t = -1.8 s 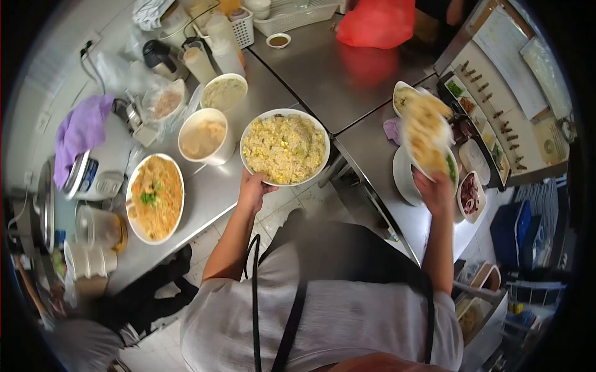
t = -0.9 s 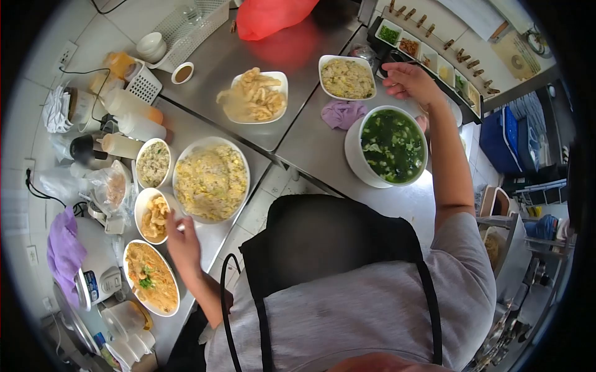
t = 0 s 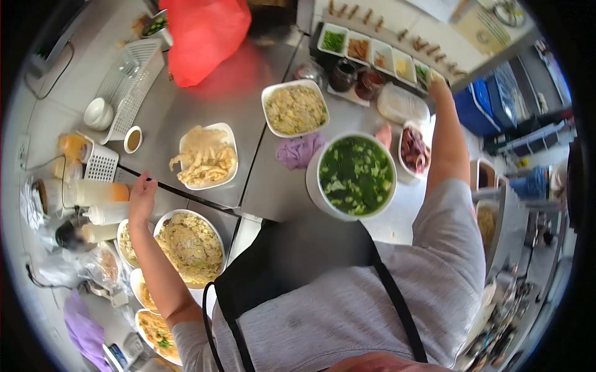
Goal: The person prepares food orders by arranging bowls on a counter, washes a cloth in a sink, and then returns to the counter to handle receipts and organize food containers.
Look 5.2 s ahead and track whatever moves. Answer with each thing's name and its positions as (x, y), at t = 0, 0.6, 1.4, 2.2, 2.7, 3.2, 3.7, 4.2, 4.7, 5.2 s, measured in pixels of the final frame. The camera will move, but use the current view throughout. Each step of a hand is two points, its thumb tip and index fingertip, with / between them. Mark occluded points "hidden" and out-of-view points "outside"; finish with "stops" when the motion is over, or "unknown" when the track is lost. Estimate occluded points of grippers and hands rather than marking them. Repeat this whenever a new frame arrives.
square dish of battered fried strips: (207, 156) (207, 156) (205, 158) (210, 158) (212, 153) (212, 151) (205, 152) (208, 156) (218, 156) (215, 146)
metal tongs: hidden (430, 60) (200, 125) (181, 151) (186, 120) (193, 149) (419, 51) hidden hidden hidden
pink cloth: (384, 136) (384, 136) (384, 136) (384, 136) (384, 136) (384, 136) (384, 136) (384, 136) (392, 113) (405, 74)
left hand: (155, 182)/(149, 176) (161, 187)/(152, 179) (227, 194)/(226, 185) (216, 186)/(222, 183) (217, 179)/(222, 174) (218, 180)/(216, 175) (220, 176)/(221, 173) (224, 181)/(226, 177) (226, 185)/(222, 179) (195, 172)/(193, 164)
right hand: (432, 86)/(428, 74) (436, 77)/(439, 67) (213, 121)/(214, 114) (195, 144)/(194, 135) (205, 114)/(202, 107) (204, 127)/(198, 126) (426, 65)/(428, 60) (432, 92)/(432, 90) (374, 126)/(376, 123) (422, 28)/(409, 23)

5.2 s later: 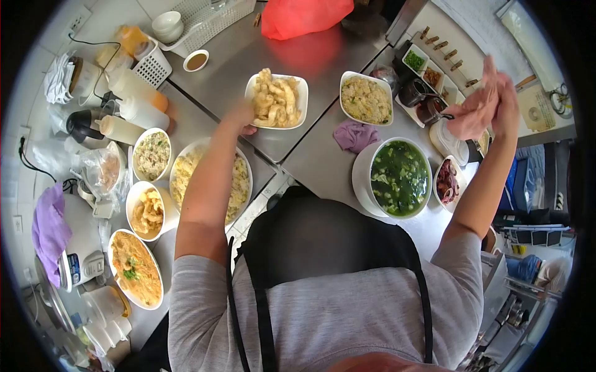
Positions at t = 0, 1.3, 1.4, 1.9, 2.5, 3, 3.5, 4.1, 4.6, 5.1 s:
square dish of battered fried strips: (277, 100) (264, 102) (264, 102) (267, 96) (271, 95) (287, 113) (278, 107) (282, 54) (263, 66) (270, 69)
pink cloth: (475, 109) (302, 53) (297, 60) (302, 60) (301, 64) (303, 75) (310, 83) (254, 92) (299, 48) (302, 34)
left hand: (254, 112)/(253, 104) (243, 81)/(240, 84) (242, 82)/(239, 85) (238, 84)/(237, 88) (242, 95)/(240, 102) (290, 82)/(286, 84) (264, 83)/(260, 88) (247, 51)/(248, 58) (229, 65)/(229, 77) (239, 72)/(241, 82)
right hand: (499, 81)/(492, 74) (283, 80)/(285, 77) (292, 78)/(296, 77) (291, 83)/(298, 85) (303, 90)/(311, 90) (309, 69)/(310, 66) (295, 76)/(291, 76) (290, 54)/(274, 51) (299, 45)/(298, 44) (312, 40)/(303, 36)

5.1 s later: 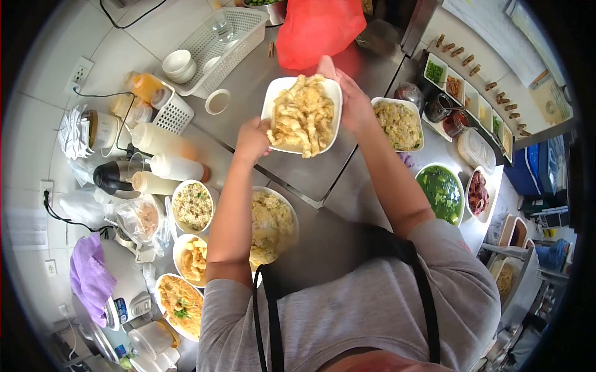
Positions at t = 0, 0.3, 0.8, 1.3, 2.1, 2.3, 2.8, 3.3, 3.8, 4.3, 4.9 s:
large round bowl of fried rice: (269, 228) (269, 228) (269, 228) (269, 228) (269, 217) (280, 207) (291, 193) (298, 180) (305, 167) (309, 154) (313, 151)
square dish of battered fried strips: (302, 114) (302, 91) (270, 100) (274, 86) stops
pink cloth: (328, 72) (292, 136) (348, 124) (326, 141) (327, 175) (325, 158) (334, 173) (343, 171) (341, 203) (352, 178) (332, 188)
left hand: (269, 120)/(273, 129) (274, 113)/(280, 114) (253, 115)/(258, 118) (204, 191)/(211, 182) (259, 253)/(265, 249) (237, 224)/(231, 225) (250, 176)/(249, 179) (252, 179)/(259, 176) (279, 199)/(285, 193) (269, 175)/(273, 169) (300, 183)/(306, 176)
right hand: (339, 78)/(328, 73) (307, 91)/(291, 91) (347, 108)/(341, 111) (318, 134)/(316, 126) (307, 168)/(306, 163) (299, 153)/(293, 149) (317, 162)/(320, 161) (340, 173)/(340, 164) (342, 181)/(340, 176) (354, 143)/(348, 138) (339, 187)/(349, 168)

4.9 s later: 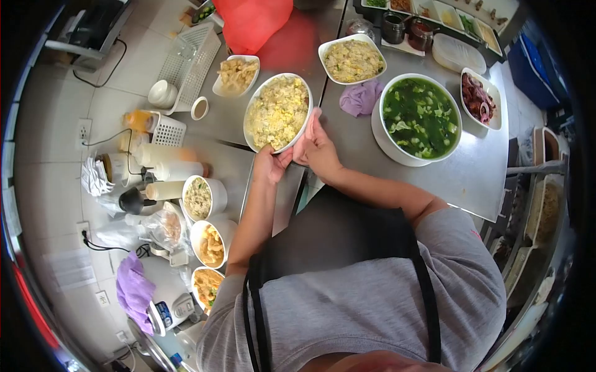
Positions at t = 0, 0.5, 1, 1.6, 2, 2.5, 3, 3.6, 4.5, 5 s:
large round bowl of fried rice: (278, 113) (279, 115) (280, 116) (275, 130) (270, 127) (279, 117) (284, 81) (286, 49) stops
pink cloth: (306, 139) (304, 159) (319, 139) (306, 94) (279, 184) (320, 154) (320, 117) stops
square dish of red meat with onion rings: (480, 99) (480, 99) (480, 99) (480, 99) (480, 99) (480, 99) (480, 99) (480, 99) (492, 94) (428, 26)
square dish of fried rice: (352, 60) (352, 60) (352, 60) (352, 60) (352, 60) (352, 60) (352, 60) (366, 51) (434, 23) (434, 23)
left hand: (273, 145)/(280, 137) (274, 149)/(282, 146) (237, 128)/(252, 132) (254, 160)/(246, 145) (243, 159)/(241, 146) (257, 141)/(254, 133) (264, 105)/(265, 101) (266, 71)/(281, 73) (303, 120)/(288, 106) (410, 33)/(406, 34)
right hand: (308, 135)/(313, 115) (305, 137)/(297, 135) (322, 92)/(316, 91) (331, 90)/(305, 80) (294, 111)/(261, 124) (319, 126)/(319, 117) (392, 56)/(393, 57) (398, 65)/(395, 70) (505, 126)/(501, 115) (462, 56)/(455, 45)

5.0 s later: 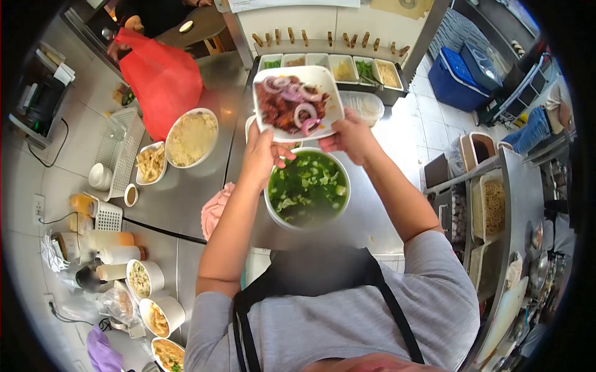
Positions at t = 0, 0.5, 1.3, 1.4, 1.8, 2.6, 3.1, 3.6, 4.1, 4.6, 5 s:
metal tongs: hidden hidden (328, 61) (303, 79) (288, 97) (348, 36) hidden hidden hidden hidden hidden
pink cloth: (215, 210) (215, 210) (215, 210) (215, 210) (215, 210) (215, 210) (215, 210) (209, 229) (190, 244) (189, 241) (194, 240)
square dish of red meat with onion rings: (297, 103) (268, 113) (290, 112) (295, 112) (298, 117) (296, 118) (260, 129) (173, 213) (179, 224) (179, 221) (183, 218)
left hand: (271, 125)/(274, 121) (248, 140)/(247, 128) (260, 131)/(264, 117) (264, 130)/(268, 115) (267, 135)/(270, 118) (266, 135)/(272, 122) (235, 154)/(237, 140) (162, 242)/(159, 228) (166, 250)/(162, 234) (165, 244)/(162, 231) (169, 242)/(167, 230)
right hand: (333, 124)/(329, 112) (366, 70)/(370, 66) (353, 68)/(348, 60) (332, 77)/(325, 70) (317, 91)/(312, 91) (372, 40)/(366, 37) (371, 67)/(371, 67) (234, 184)/(235, 180) (181, 198)/(184, 193) (189, 195)/(187, 195) (201, 203)/(197, 207)

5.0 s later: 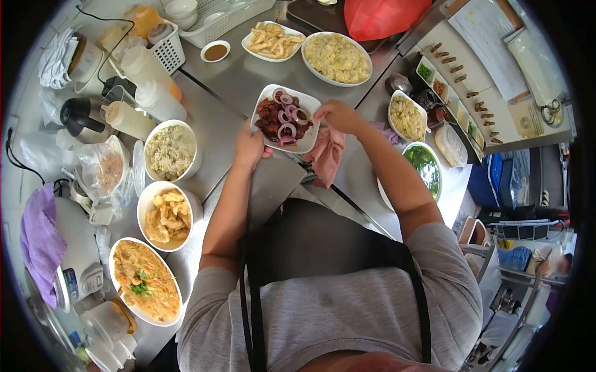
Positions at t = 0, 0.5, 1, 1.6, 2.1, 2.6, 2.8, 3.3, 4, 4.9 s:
pink cloth: (327, 153) (330, 150) (332, 146) (333, 150) (351, 130) (358, 108) (284, 102) (352, 127) (363, 125) hidden
square dish of red meat with onion rings: (286, 118) (288, 117) (298, 127) (299, 127) (294, 124) (323, 146) (329, 132) (293, 101) (276, 97) (234, 80)
left hand: (259, 131)/(261, 117) (269, 134)/(270, 127) (293, 87)/(288, 91) (289, 92)/(285, 96) (262, 124)/(264, 114) (282, 145)/(284, 124) (283, 125)/(282, 100) (262, 118)/(260, 99) (241, 114)/(241, 95) (216, 113)/(205, 97)
right hand: (326, 120)/(316, 119) (339, 117)/(332, 114) (319, 100)/(316, 97) (327, 109)/(324, 106) (338, 146)/(336, 133) (363, 108)/(342, 100) (336, 113)/(313, 108) (363, 115)/(348, 110) (363, 94)/(359, 96) (234, 93)/(232, 80)

